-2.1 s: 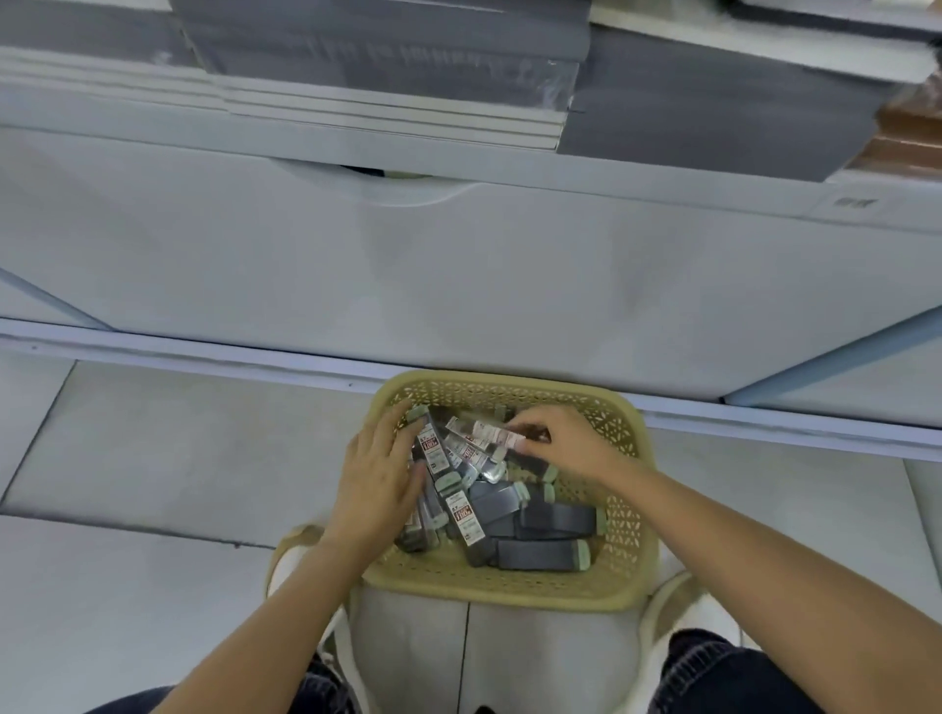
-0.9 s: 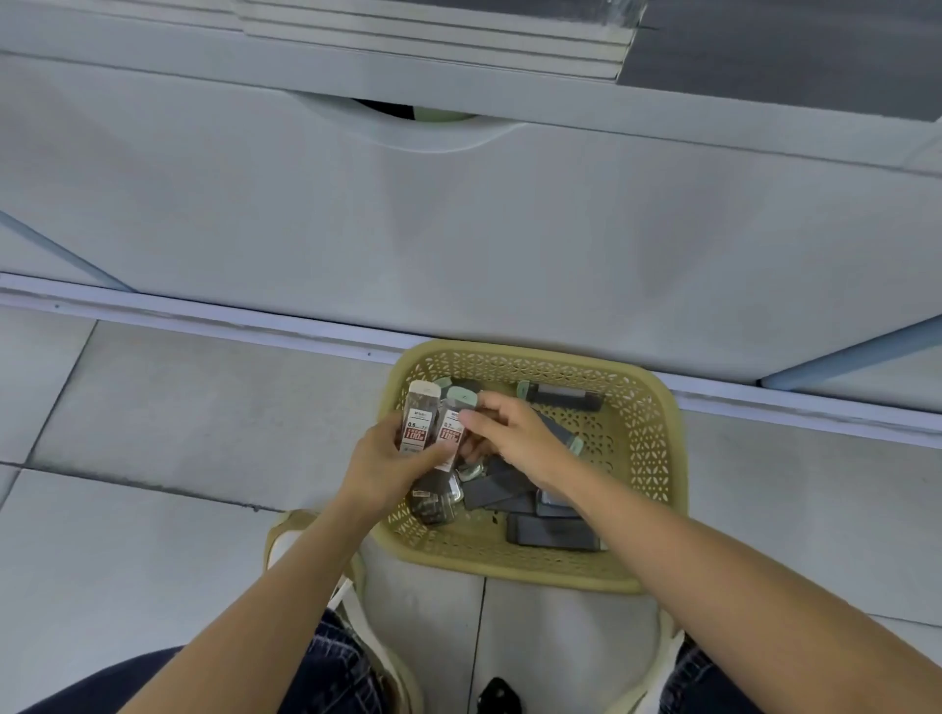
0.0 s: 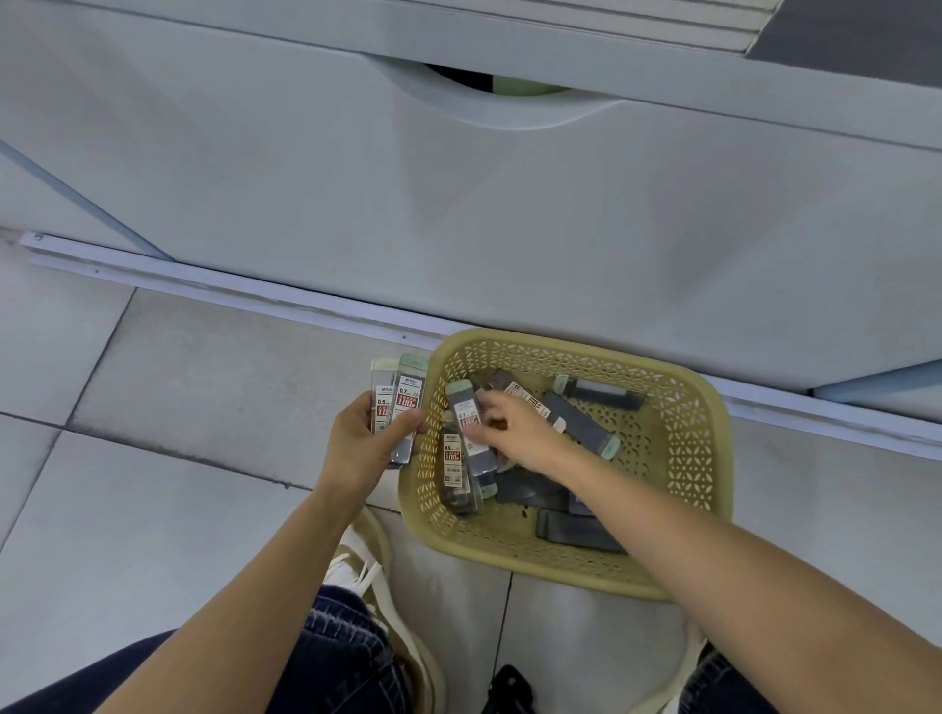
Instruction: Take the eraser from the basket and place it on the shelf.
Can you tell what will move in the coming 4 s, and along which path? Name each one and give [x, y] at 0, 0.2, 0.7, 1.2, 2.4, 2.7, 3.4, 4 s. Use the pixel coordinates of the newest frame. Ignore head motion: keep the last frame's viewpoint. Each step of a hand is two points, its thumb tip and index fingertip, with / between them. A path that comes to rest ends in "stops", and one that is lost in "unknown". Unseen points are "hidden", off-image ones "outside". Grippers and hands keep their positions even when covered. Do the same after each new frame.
white-capped pencil lead case: [384, 406] [382, 407] [427, 385] [489, 414] [471, 388] [466, 339] hidden hidden
green-capped pencil lead case: [406, 406] [406, 407] [452, 398] [513, 443] [539, 450] [550, 371] hidden hidden
green-capped pencil lead case: [471, 425] [461, 432] [544, 378] [584, 404] [589, 381] [584, 373] hidden hidden
white-capped pencil lead case: hidden hidden [494, 408] [515, 443] [491, 400] [495, 351] hidden hidden
left hand: [420, 410]/[412, 401] [418, 410]/[412, 402] [460, 399]/[461, 390] [515, 472]/[505, 440] [522, 439]/[507, 436] [532, 378]/[515, 384] unknown
right hand: [459, 429]/[461, 407] [446, 437]/[456, 421] [523, 368]/[511, 359] [558, 388]/[541, 369] [557, 367]/[543, 359] [554, 354]/[547, 305] unknown

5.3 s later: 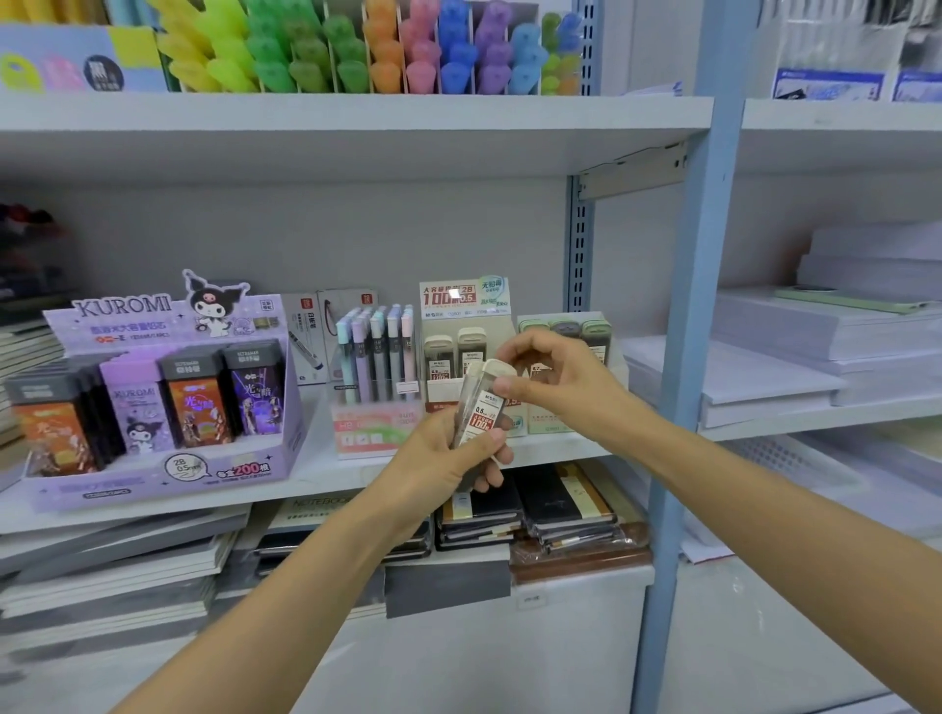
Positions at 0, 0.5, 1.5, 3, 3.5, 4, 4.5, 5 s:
white-capped pencil lead case: [469, 412] [527, 309] [500, 362] hidden hidden hidden hidden hidden
white-capped pencil lead case: [483, 417] [535, 307] [500, 365] hidden hidden hidden hidden hidden
left hand: [503, 431]/[506, 426] [447, 417]/[454, 362] [439, 447]/[451, 378] outside outside outside outside outside
right hand: [495, 383]/[496, 359] [554, 280]/[543, 261] [494, 331]/[491, 303] outside outside outside outside outside

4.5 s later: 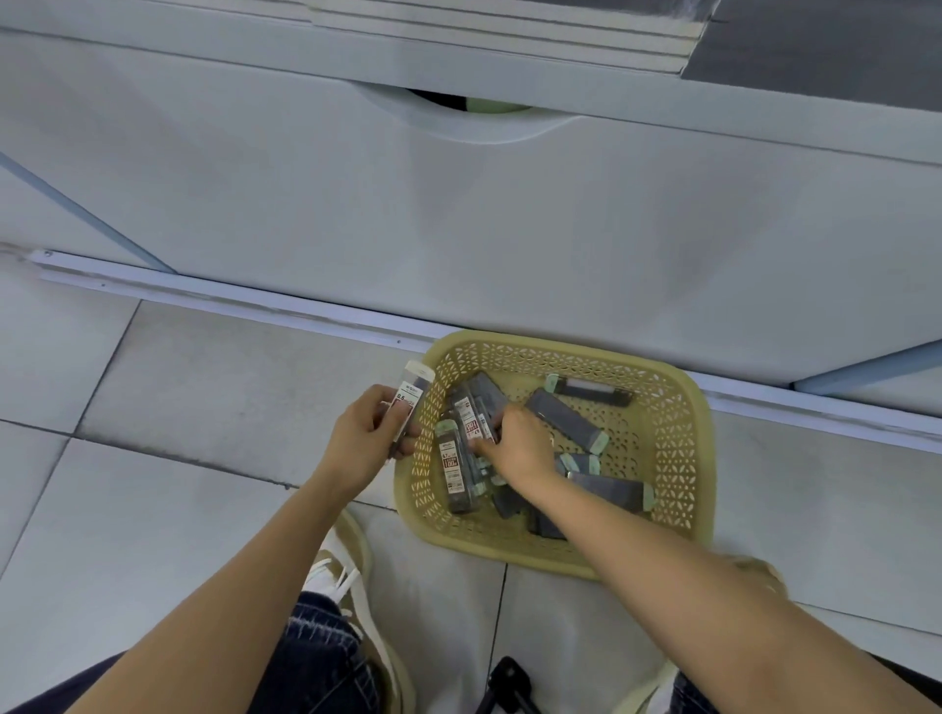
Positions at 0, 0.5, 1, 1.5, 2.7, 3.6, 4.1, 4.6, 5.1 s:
white-capped pencil lead case: [405, 403] [453, 393] [457, 406] [468, 408] hidden hidden hidden hidden hidden
green-capped pencil lead case: [471, 423] [495, 447] [494, 395] [505, 393] hidden hidden hidden hidden hidden
left hand: [402, 403]/[407, 408] [478, 418]/[458, 401] [499, 445]/[490, 417] [505, 431]/[498, 424] unknown
right hand: [467, 436]/[495, 424] [510, 445]/[499, 431] [517, 417]/[515, 387] [515, 404]/[507, 382] unknown

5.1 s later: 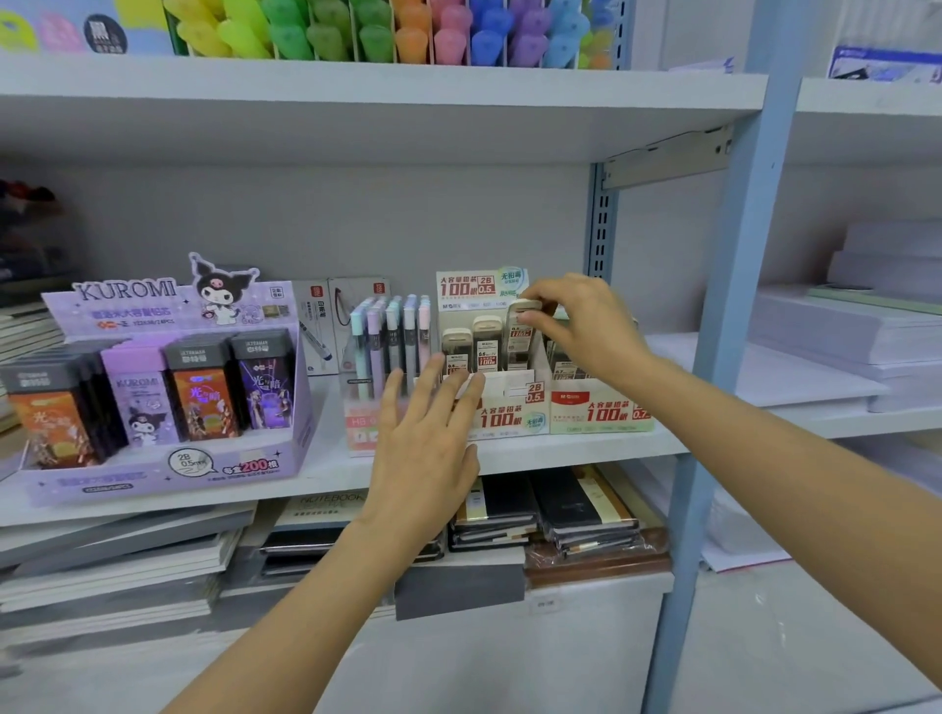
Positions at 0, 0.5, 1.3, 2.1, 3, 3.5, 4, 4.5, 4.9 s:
left hand: [472, 444]/[473, 374] [468, 447]/[473, 377] outside outside outside outside outside outside outside
right hand: [520, 313]/[519, 302] [526, 323]/[528, 315] outside outside outside outside outside outside outside

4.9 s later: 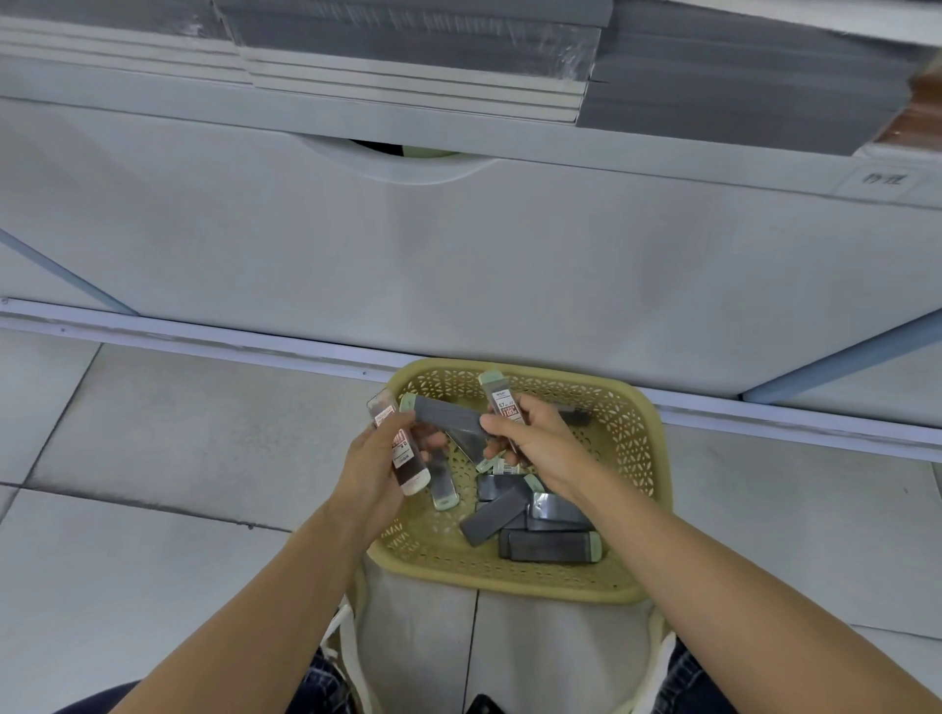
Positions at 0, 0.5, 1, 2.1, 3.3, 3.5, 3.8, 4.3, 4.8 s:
green-capped pencil lead case: [503, 403] [486, 414] [472, 420] hidden hidden hidden hidden hidden hidden
left hand: [415, 414]/[427, 410] [443, 414]/[439, 407] [452, 419]/[444, 412] unknown
right hand: [478, 421]/[482, 411] [471, 430]/[466, 425] [472, 405]/[456, 405] unknown

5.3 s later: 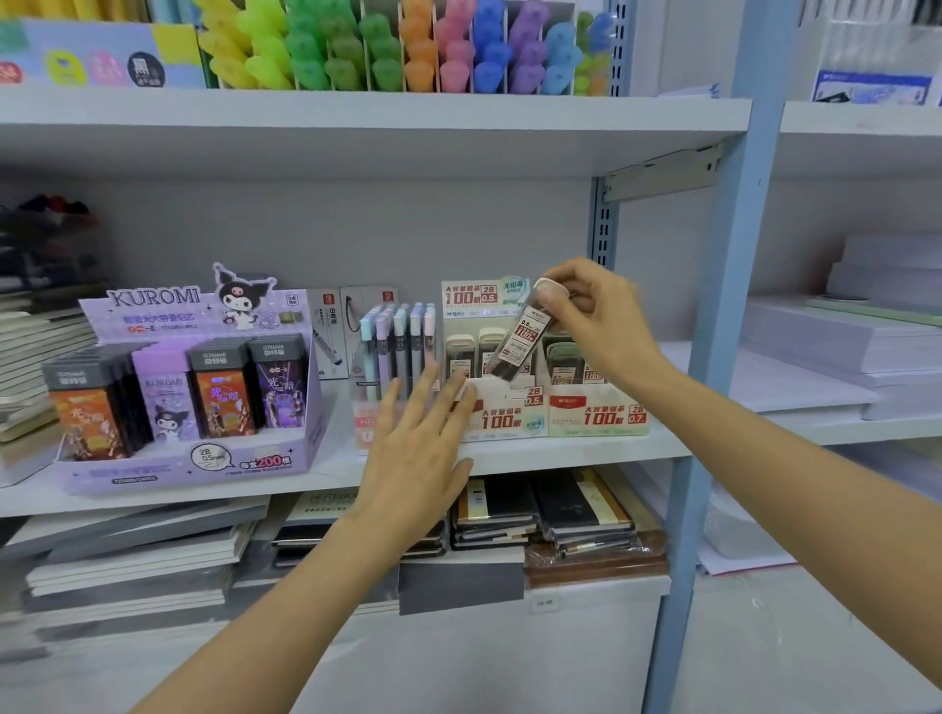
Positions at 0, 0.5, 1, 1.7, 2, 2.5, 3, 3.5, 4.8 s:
white-capped pencil lead case: [525, 333] [468, 352] [459, 361] hidden hidden hidden hidden hidden hidden
left hand: [476, 446]/[473, 372] [462, 449]/[465, 382] [451, 459]/[462, 408] outside outside outside outside outside outside
right hand: [539, 290]/[540, 287] [467, 324]/[463, 321] [468, 341]/[458, 322] outside outside outside outside outside outside

